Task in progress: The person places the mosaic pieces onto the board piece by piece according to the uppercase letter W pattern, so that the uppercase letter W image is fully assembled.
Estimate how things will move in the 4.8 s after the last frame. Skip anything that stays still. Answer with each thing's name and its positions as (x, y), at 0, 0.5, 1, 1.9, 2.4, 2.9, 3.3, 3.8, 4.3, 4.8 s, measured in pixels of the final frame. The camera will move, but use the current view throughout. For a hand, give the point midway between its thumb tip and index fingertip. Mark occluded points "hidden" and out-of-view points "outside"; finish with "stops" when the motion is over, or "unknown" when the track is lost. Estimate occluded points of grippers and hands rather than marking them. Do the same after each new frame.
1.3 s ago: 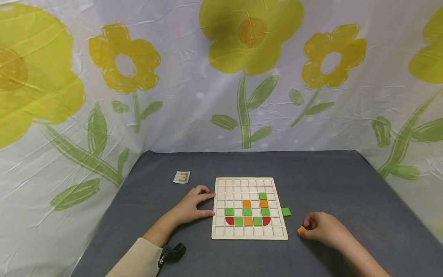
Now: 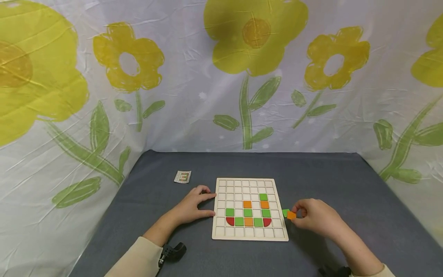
orange square mosaic tile: (291, 215) (268, 205) (247, 200) (229, 203) stops
green square mosaic tile: (286, 212) (286, 212) (286, 212) (286, 212) (286, 212) (286, 212) (286, 212) (286, 213) (287, 213) (285, 203)
right hand: (287, 217) (265, 205) (243, 202) (226, 202) (225, 202) (242, 200) (263, 200) (280, 210) (283, 212) (281, 204)

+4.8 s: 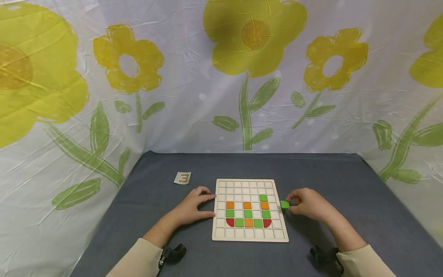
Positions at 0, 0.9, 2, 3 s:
green square mosaic tile: (284, 204) (252, 189) (228, 196) (229, 197)
right hand: (281, 205) (249, 190) (225, 196) (225, 196)

